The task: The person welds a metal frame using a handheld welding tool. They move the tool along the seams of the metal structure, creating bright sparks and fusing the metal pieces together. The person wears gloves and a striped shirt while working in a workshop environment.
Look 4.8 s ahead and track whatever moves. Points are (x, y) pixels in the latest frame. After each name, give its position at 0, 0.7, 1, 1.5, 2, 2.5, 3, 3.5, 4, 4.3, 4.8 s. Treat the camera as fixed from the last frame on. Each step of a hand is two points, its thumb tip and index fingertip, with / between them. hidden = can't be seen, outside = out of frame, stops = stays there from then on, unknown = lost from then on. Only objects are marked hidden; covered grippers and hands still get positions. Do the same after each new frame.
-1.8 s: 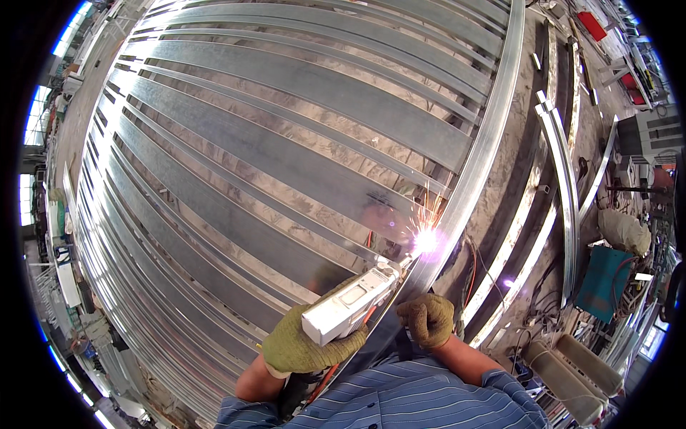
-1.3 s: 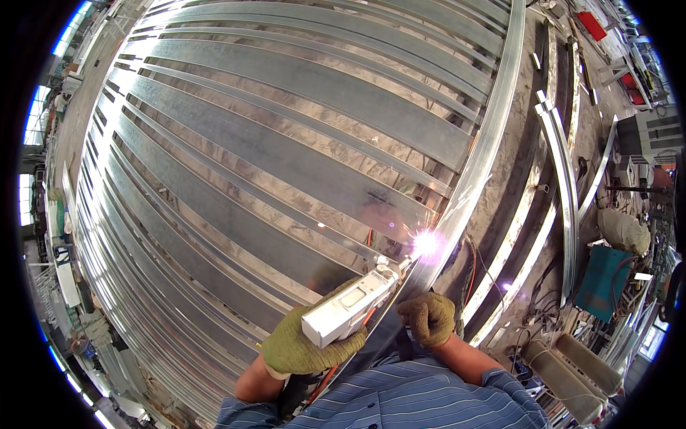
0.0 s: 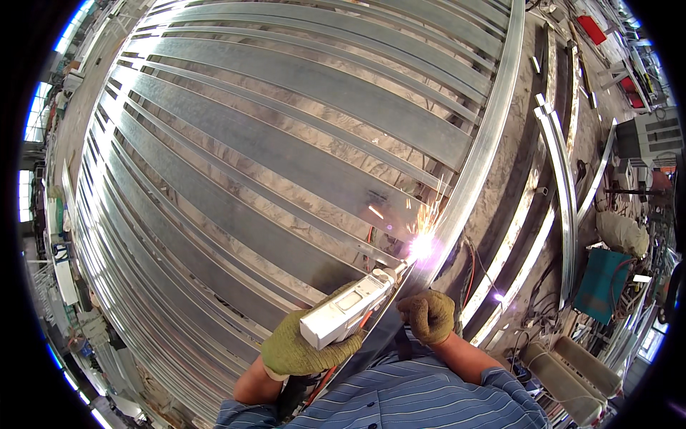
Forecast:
white handheld welding gun: (349, 306) (351, 307) (354, 307) (336, 309) (364, 269) (370, 267) (379, 276) (376, 277) (373, 280) (371, 283) (370, 286)
left hand: (362, 343)/(357, 306) (362, 343)/(358, 306) (362, 343)/(358, 304) (353, 351)/(348, 303) (378, 309)/(374, 274) (379, 309)/(375, 265) (390, 314)/(385, 274) (386, 316)/(382, 279) (383, 318)/(379, 277) (383, 320)/(378, 279) (381, 323)/(377, 281)

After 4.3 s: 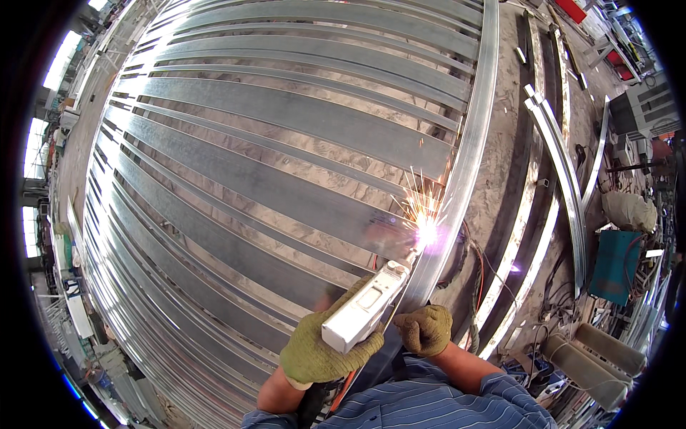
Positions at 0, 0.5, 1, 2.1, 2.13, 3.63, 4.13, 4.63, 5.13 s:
white handheld welding gun: (367, 305) (366, 308) (365, 310) (361, 316) (361, 316) (358, 324) (356, 326) (355, 329) (353, 333)
left hand: (381, 339)/(373, 301) (379, 342)/(372, 303) (378, 346)/(370, 311) (377, 350)/(368, 312) (377, 350)/(368, 312) (373, 358)/(365, 322) (370, 361)/(362, 322) (368, 364)/(360, 319) (365, 367)/(360, 325)

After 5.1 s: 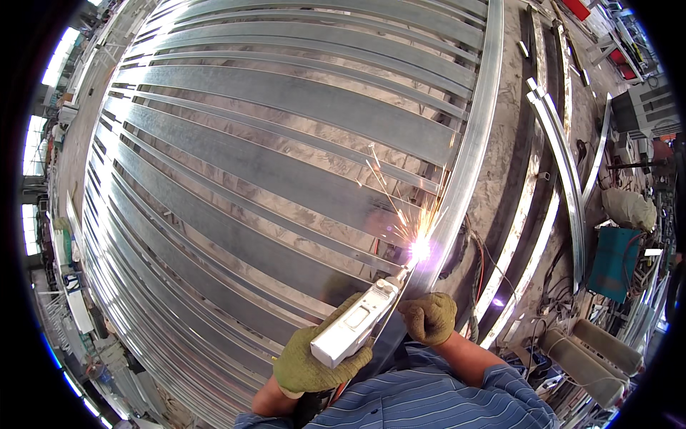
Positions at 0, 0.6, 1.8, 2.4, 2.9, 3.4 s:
right hand: (408, 310)/(402, 310) (407, 311)/(402, 308) (415, 298)/(410, 303) stops

